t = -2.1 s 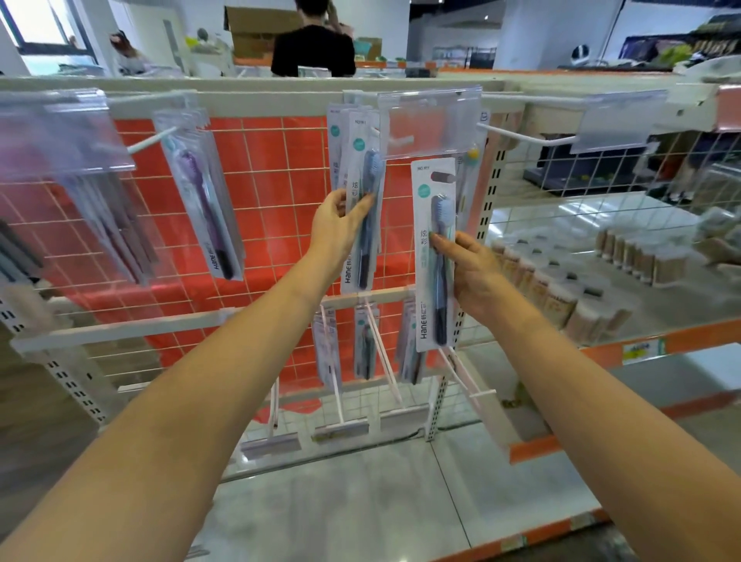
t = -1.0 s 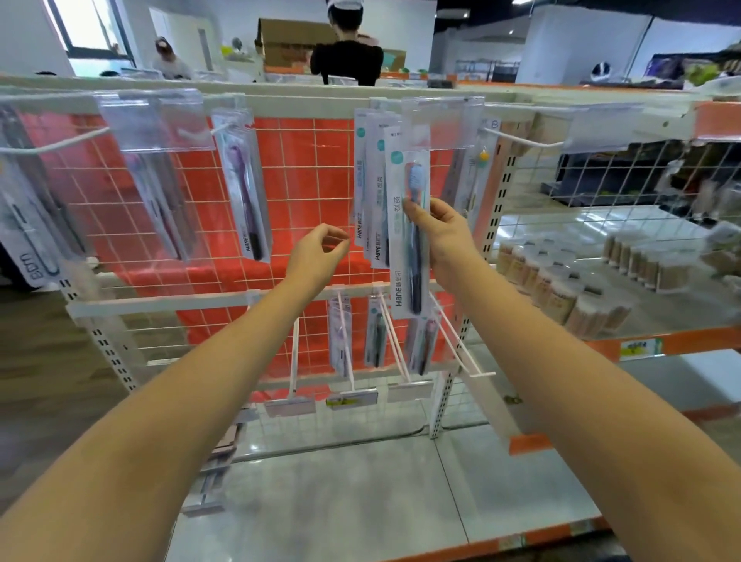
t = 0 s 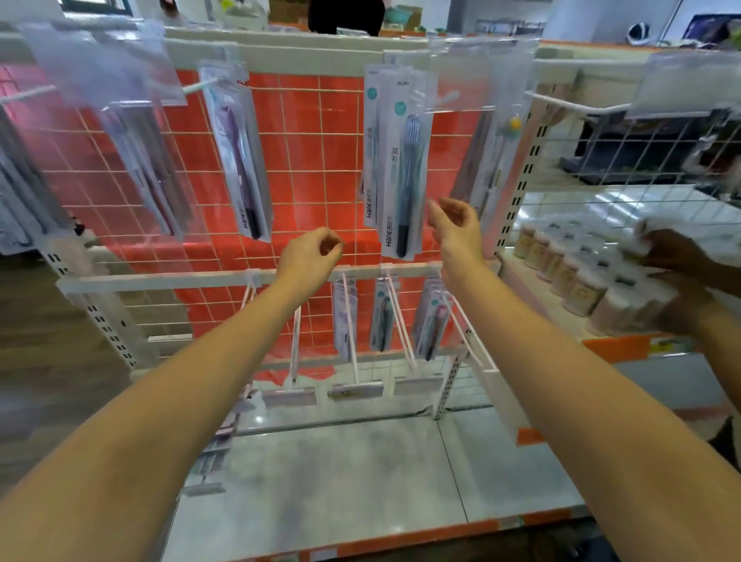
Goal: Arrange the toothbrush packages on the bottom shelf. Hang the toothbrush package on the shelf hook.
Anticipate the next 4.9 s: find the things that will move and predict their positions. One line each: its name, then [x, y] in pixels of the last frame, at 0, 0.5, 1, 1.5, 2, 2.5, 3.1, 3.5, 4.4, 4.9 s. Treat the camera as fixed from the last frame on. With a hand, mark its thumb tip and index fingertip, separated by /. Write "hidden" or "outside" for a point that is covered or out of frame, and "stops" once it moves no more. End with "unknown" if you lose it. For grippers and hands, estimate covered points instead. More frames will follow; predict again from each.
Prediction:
purple toothbrush package: hidden hidden hidden hidden [168, 447] [168, 447] [168, 454] [170, 460] [97, 411] [62, 360]
pink and white BOM toothbrush package: hidden hidden hidden [174, 417] [174, 417] [174, 417] [176, 420] [177, 429] [119, 367] [115, 329]
left hand: [338, 243]/[341, 243] [295, 337]/[297, 328] [190, 359]/[189, 342] [58, 404]/[67, 381] [88, 476]/[90, 464] [137, 468]/[137, 478] [149, 453]/[150, 458] [134, 460]/[146, 464] [52, 386]/[64, 399] [7, 322]/[27, 341]
right hand: [427, 204]/[436, 203] [390, 326]/[397, 314] [276, 343]/[282, 319] [112, 392]/[123, 366] [155, 448]/[157, 433] [178, 431]/[186, 416] [176, 432]/[178, 408] [184, 422]/[180, 413] [86, 389]/[79, 375] [71, 347]/[70, 335]

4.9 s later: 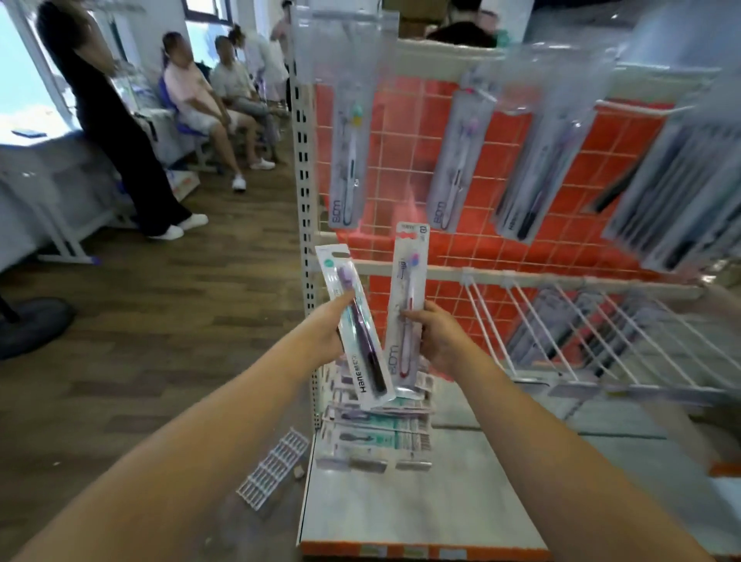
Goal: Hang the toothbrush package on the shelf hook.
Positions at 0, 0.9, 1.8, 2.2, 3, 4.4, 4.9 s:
purple toothbrush package: [357, 327] [397, 298] [430, 273] [396, 276] [382, 277] [601, 228] [603, 219]
pink and white BOM toothbrush package: [406, 306] [448, 298] [497, 215] [489, 192] [465, 170] [459, 160] [459, 160]
left hand: [359, 288]/[375, 306] [413, 276]/[419, 282] [456, 254]/[466, 251] [423, 256]/[422, 256] [401, 258]/[406, 258] [633, 218]/[635, 212] [663, 185]/[628, 183]
right hand: [400, 316]/[396, 305] [450, 278]/[435, 287] [505, 209]/[496, 200] [490, 188]/[486, 180] [461, 152]/[460, 165] [621, 285]/[613, 279] [607, 290]/[595, 285]

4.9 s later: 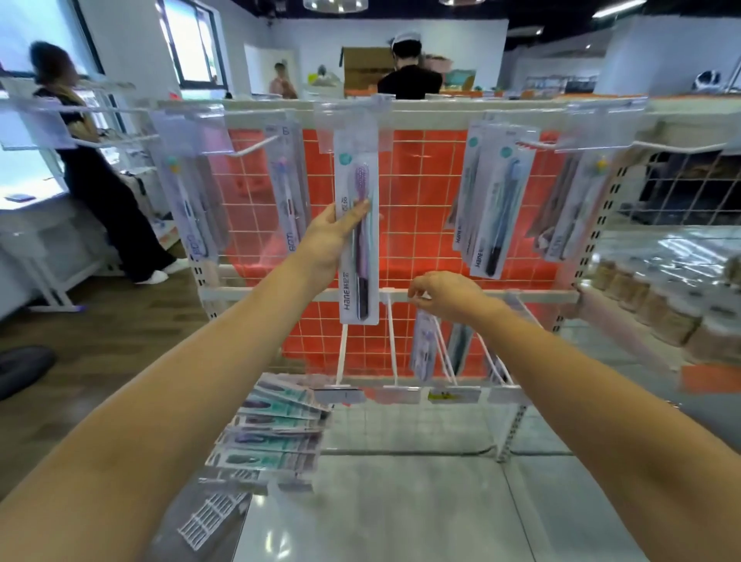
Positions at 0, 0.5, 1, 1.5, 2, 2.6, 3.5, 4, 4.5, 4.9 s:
purple toothbrush package: [358, 234] [362, 204] [364, 193] [371, 186] stops
red and white BOM toothbrush package: hidden hidden hidden hidden hidden hidden [264, 432] [255, 445] [242, 428] [228, 378]
blue toothbrush package: hidden hidden hidden hidden hidden [279, 386] [279, 386] [276, 389] [269, 386] [264, 353]
left hand: [374, 201]/[375, 202] [376, 180]/[378, 192] [375, 189]/[368, 198] [298, 288]/[291, 276] [232, 325]/[230, 310] [240, 402]/[235, 393] [268, 429]/[268, 435] [258, 437]/[263, 442] [243, 385]/[262, 406] [237, 347]/[249, 360]
right hand: [409, 297]/[407, 294] [409, 292]/[411, 289] [409, 298]/[409, 290] [334, 294]/[336, 287] [254, 310]/[263, 301] [265, 408]/[275, 392] [293, 405]/[300, 380] [284, 402]/[297, 385] [262, 402]/[264, 396] [253, 369]/[251, 363]

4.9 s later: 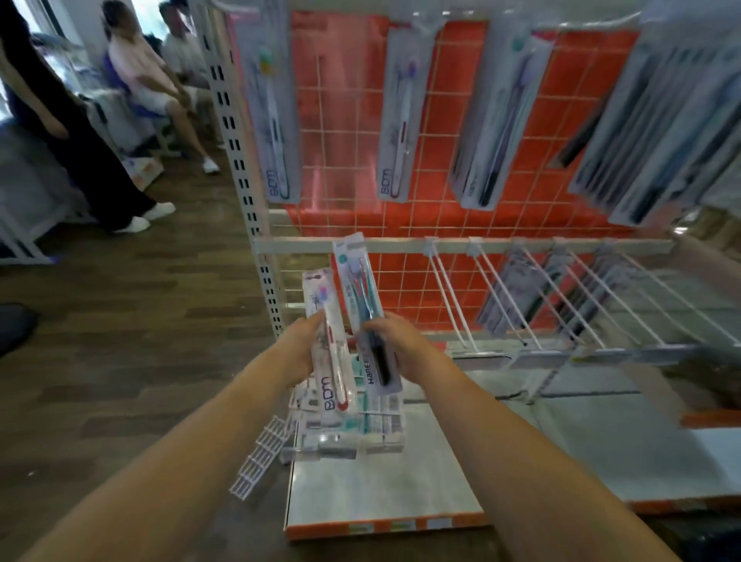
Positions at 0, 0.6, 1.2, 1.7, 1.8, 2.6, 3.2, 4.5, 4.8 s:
red and white BOM toothbrush package: [330, 344] [359, 271] [401, 189] [426, 182] [428, 174] [403, 140] [400, 122] [410, 121] [410, 121]
blue toothbrush package: [367, 315] [414, 264] [467, 199] [474, 200] [474, 199] [470, 196] [486, 196] [707, 220] outside
left hand: [339, 309]/[348, 323] [377, 246]/[389, 252] [423, 161]/[428, 174] [449, 163]/[452, 174] [457, 153]/[451, 166] [425, 108]/[425, 135] [419, 104]/[402, 120] [592, 232]/[563, 218] [640, 244]/[610, 227]
right hand: [363, 334]/[354, 326] [402, 268]/[398, 263] [450, 209]/[448, 197] [456, 215]/[450, 205] [457, 215]/[451, 206] [456, 203]/[449, 193] [477, 190]/[473, 184] [694, 218]/[705, 207] outside

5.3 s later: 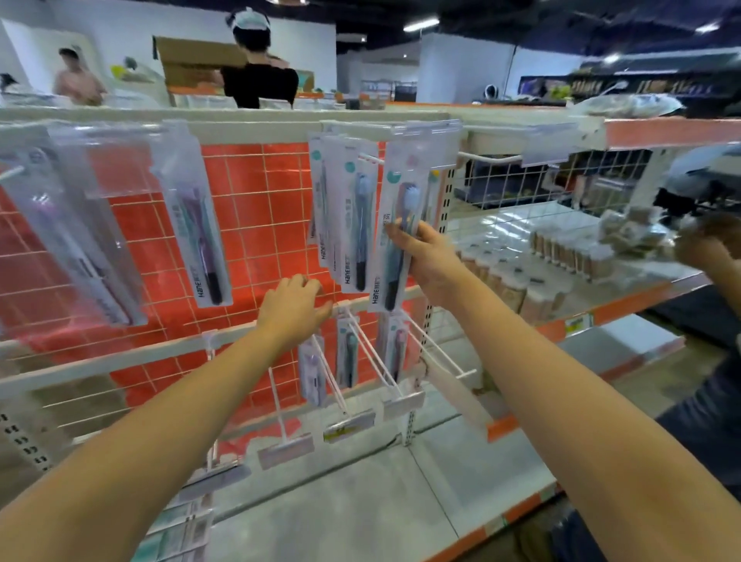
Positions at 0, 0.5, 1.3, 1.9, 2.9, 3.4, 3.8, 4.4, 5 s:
blue toothbrush package: [401, 226] [369, 224] stops
green toothbrush package: hidden hidden hidden hidden hidden [118, 557] [118, 557] [121, 560] outside
left hand: [334, 296]/[318, 284] [319, 312]/[302, 303] [335, 324]/[316, 324] [270, 373]/[245, 369] outside outside outside outside outside
right hand: [380, 230]/[379, 231] [351, 215]/[348, 228] [367, 315]/[368, 319] [317, 366]/[312, 355] outside/[51, 533] outside outside/[140, 539] outside/[138, 542] outside/[112, 554]

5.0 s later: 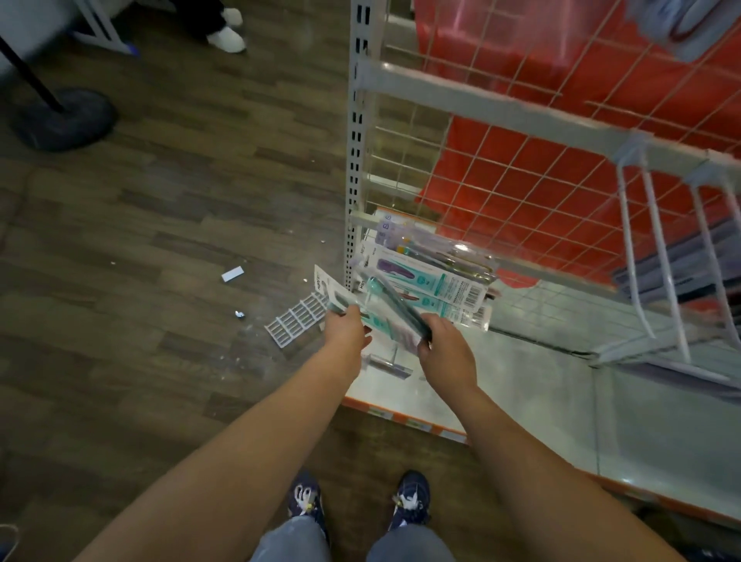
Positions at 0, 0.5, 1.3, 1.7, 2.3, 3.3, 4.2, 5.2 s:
green toothbrush package: [361, 309] [391, 271] [476, 221] [535, 288] outside outside [677, 454] [629, 407]
green toothbrush package: [397, 311] [441, 247] [598, 209] [667, 295] outside outside outside outside
left hand: [354, 309]/[353, 308] [402, 234]/[388, 240] [570, 177]/[560, 180] [631, 246]/[612, 240] outside outside [713, 449]/[713, 441] [675, 408]/[653, 382]
right hand: [416, 332]/[415, 315] [424, 284]/[428, 264] [585, 225]/[588, 206] [675, 276]/[661, 262] outside outside outside outside

